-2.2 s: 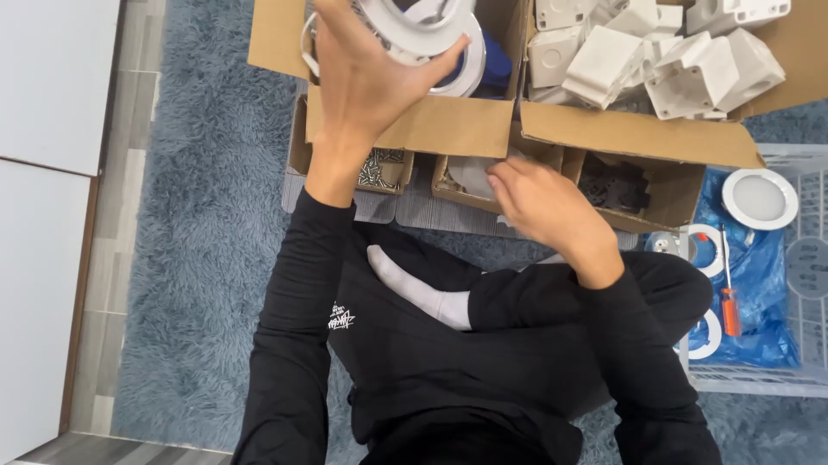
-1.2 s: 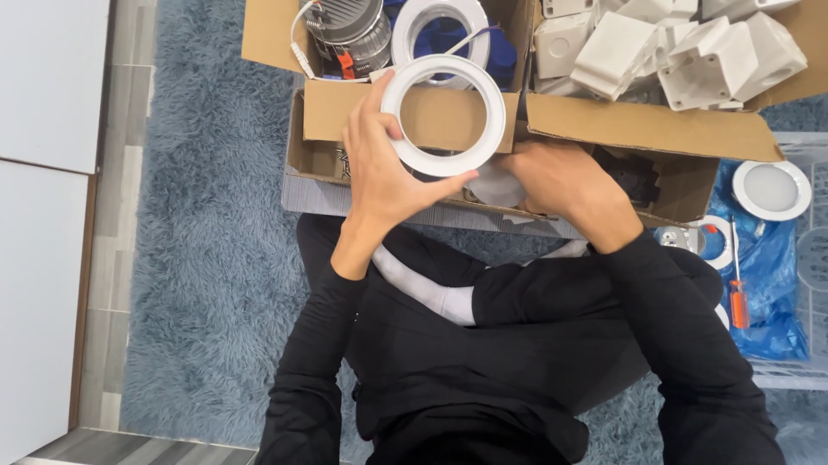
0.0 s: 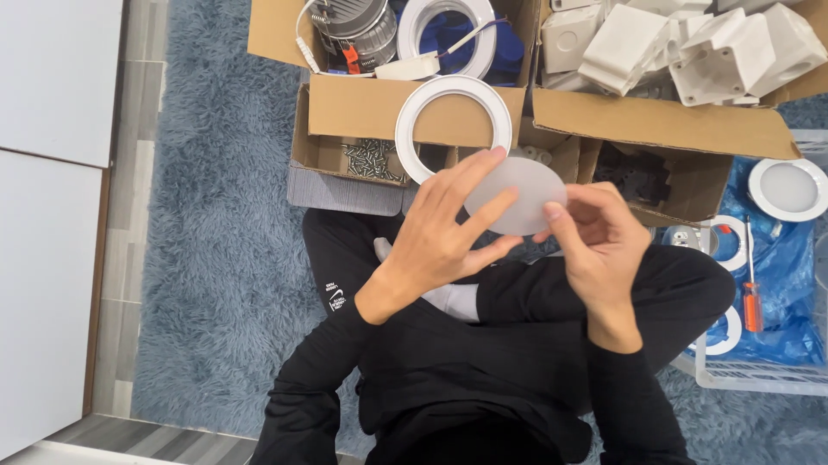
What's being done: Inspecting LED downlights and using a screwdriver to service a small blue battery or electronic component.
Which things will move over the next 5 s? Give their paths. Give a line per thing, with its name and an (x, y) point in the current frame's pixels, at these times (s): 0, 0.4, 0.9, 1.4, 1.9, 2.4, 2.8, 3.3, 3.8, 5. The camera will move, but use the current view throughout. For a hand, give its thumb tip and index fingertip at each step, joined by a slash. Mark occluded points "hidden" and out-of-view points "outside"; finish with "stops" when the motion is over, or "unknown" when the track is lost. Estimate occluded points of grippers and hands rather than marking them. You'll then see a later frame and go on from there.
white downlight trim ring: (453, 130) (453, 130) (453, 130) (459, 128) (455, 134) (455, 134) (455, 134) (455, 134) (455, 134) (450, 150)
frosted diffuser disc: (516, 195) (461, 145) (457, 132) (458, 129) (455, 134) (455, 134) (455, 134) (455, 134) (455, 134) (450, 150)
flat dark grey LED housing with white driver: (348, 10) (348, 10) (348, 10) (348, 10) (348, 10) outside outside outside outside (576, 265)
left hand: (522, 228)/(521, 184) (480, 192)/(458, 135) (470, 173)/(449, 120) (470, 179)/(450, 124) (394, 25)/outside (380, 1)/outside (369, 23)/outside (231, 10)/outside (60, 220)/outside (470, 213)/(432, 115)
right hand: (551, 206)/(560, 185) (553, 227)/(547, 202) (475, 263)/(460, 273) (468, 262)/(462, 279) (468, 264)/(463, 271) (468, 263)/(462, 268) (467, 267)/(461, 271) (467, 264)/(462, 269) (447, 248)/(432, 220) (583, 304)/(626, 253)

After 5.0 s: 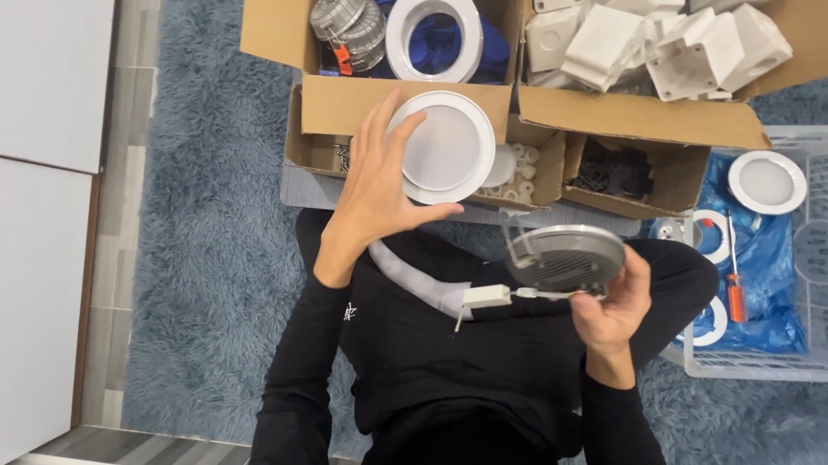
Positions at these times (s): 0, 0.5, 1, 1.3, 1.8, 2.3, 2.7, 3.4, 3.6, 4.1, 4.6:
white downlight trim ring: (441, 147) (471, 150) (483, 151) (483, 151) (483, 151) (483, 151) (483, 151) (483, 151) (483, 151) (491, 150) (494, 168)
frosted diffuser disc: (441, 147) (470, 151) (483, 151) (480, 138) hidden hidden hidden hidden hidden hidden hidden
flat dark grey LED housing with white driver: (565, 258) (579, 244) (541, 213) (507, 196) (492, 156) (484, 150) (484, 151) (483, 149) (484, 149) (495, 149) (491, 174)
left hand: (462, 209)/(423, 114) (483, 211)/(470, 110) (490, 210)/(469, 126) (452, 204)/(457, 138) (471, 172)/(470, 119) (466, 161)/(466, 116) (463, 161)/(465, 119) (463, 160)/(462, 119) (464, 163)/(463, 121) (488, 196)/(521, 117) (485, 217)/(515, 140)
right hand: (573, 297)/(614, 247) (592, 281)/(620, 233) (569, 241)/(577, 195) (544, 214)/(545, 174) (535, 163)/(543, 128) (517, 157)/(526, 141) (514, 156)/(522, 142) (514, 156)/(523, 141) (515, 157)/(524, 142) (516, 159)/(526, 141) (558, 191)/(557, 158)

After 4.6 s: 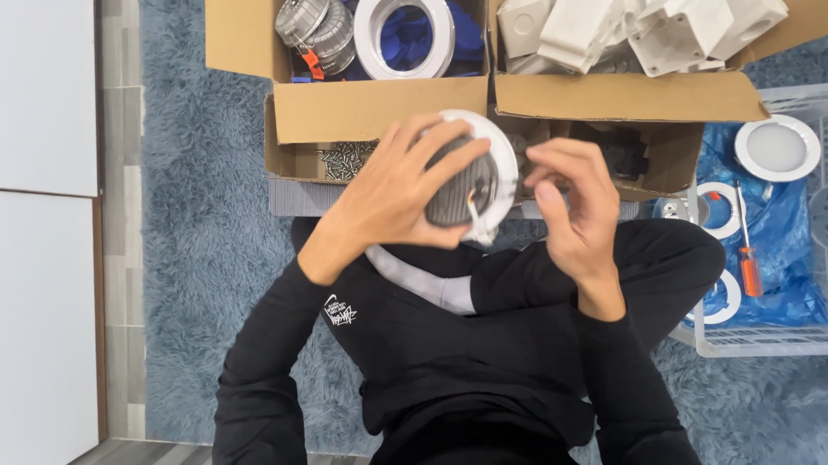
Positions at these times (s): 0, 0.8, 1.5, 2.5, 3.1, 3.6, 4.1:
white downlight trim ring: (466, 171) (507, 259) (505, 265) (536, 322) (586, 312) (570, 321) (561, 331)
flat dark grey LED housing with white driver: (459, 181) (484, 265) (482, 271) (517, 318) (571, 311) (539, 306) hidden
left hand: (466, 219)/(485, 140) (509, 319)/(497, 216) (489, 328)/(494, 224) (563, 386)/(575, 327) (584, 337)/(579, 267) (561, 382)/(567, 271) (561, 382)/(568, 323)
right hand: (536, 187)/(531, 154) (503, 347)/(518, 188) (488, 324)/(509, 189) (548, 288)/(528, 268) (613, 342)/(586, 228) (643, 328)/(565, 264) (626, 326)/(557, 295)

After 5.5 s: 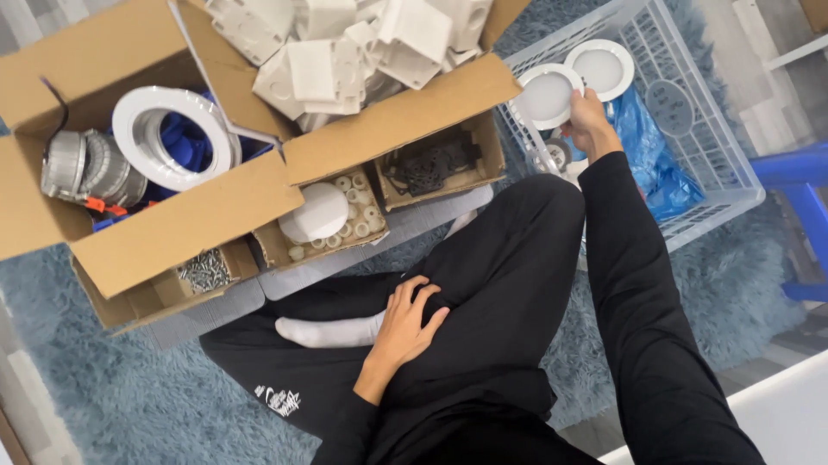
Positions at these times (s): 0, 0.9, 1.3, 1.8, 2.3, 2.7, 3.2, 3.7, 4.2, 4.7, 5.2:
white downlight trim ring: (547, 97) (527, 107) stops
frosted diffuser disc: (547, 97) (527, 107) stops
white downlight trim ring: (172, 137) (172, 137) (172, 137) (166, 138) (166, 137) (167, 162) (261, 219) stops
frosted diffuser disc: hidden (307, 214) (307, 214) (307, 214) (307, 214) (302, 218) (319, 204) (309, 204) (356, 225) (278, 265) (249, 224)
left hand: (445, 312)/(437, 289) (430, 310)/(420, 286) (391, 345)/(389, 321) (144, 137)/(102, 100) (115, 125)/(88, 106) (151, 210)/(144, 195) (256, 263)/(261, 261) (259, 275)/(255, 268) (296, 292)/(276, 286) (309, 278)/(272, 264) (289, 245)/(244, 224)
right hand: (578, 92)/(569, 87) (518, 190)/(525, 173) (513, 200)/(519, 188) (512, 200)/(517, 187) (507, 194)/(502, 188) (329, 234)/(316, 220) (327, 209)/(328, 204) (320, 197)/(316, 206) (370, 231)/(375, 201) (357, 268)/(355, 229) (365, 293)/(358, 269)

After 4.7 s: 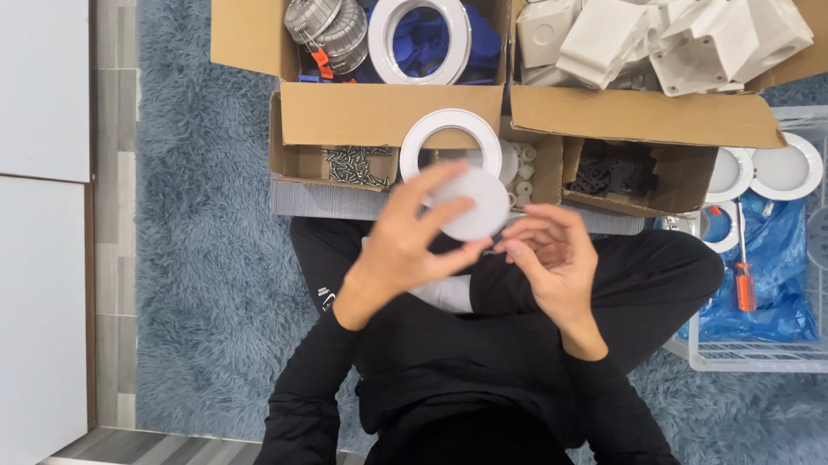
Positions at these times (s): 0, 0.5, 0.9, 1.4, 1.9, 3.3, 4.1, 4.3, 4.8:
frosted diffuser disc: (470, 204) (457, 154) (458, 155) (457, 158) (462, 161) (459, 176) stops
silver finned LED housing with orange clips: (313, 17) (313, 17) (313, 17) (313, 17) (313, 17) (310, 8) (444, 238) (448, 241) (466, 193)
left hand: (483, 230)/(471, 201) (471, 190)/(453, 153) (470, 191)/(454, 156) (479, 184)/(470, 147) (480, 192)/(453, 166) (344, 10)/outside (501, 273)/(433, 207) (486, 273)/(424, 210) (441, 211)/(437, 160)
right hand: (509, 242)/(528, 207) (481, 267)/(484, 242) (480, 267)/(477, 247) (468, 274)/(464, 255) (462, 279)/(462, 261) (462, 275)/(464, 263) (449, 290)/(483, 252) (463, 276)/(494, 245) (504, 209)/(507, 174)

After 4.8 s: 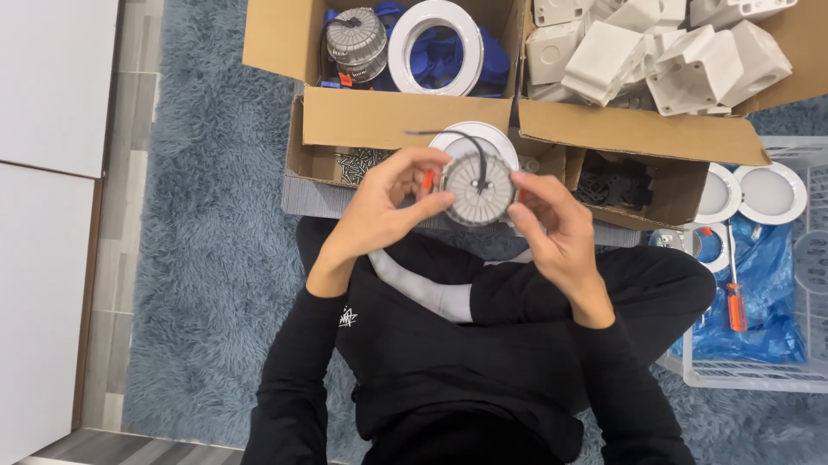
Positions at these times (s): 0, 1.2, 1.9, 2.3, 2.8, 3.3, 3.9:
white downlight trim ring: (472, 164) (472, 164) (472, 164) (472, 164) (472, 171) (477, 172) (566, 265)
silver finned LED housing with orange clips: (476, 189) (470, 168) (470, 169) (469, 168) (477, 172) (482, 172) (536, 265)
left hand: (452, 205)/(451, 158) (455, 177)/(454, 142) (453, 181)/(455, 145) (451, 180)/(434, 155) (493, 199)/(504, 136) (499, 203)/(504, 137) (564, 306)/(559, 222)
right hand: (511, 207)/(514, 174) (501, 177)/(495, 156) (500, 178)/(494, 159) (498, 178)/(495, 162) (498, 179)/(498, 165) (522, 183)/(525, 150) (562, 348)/(602, 200)

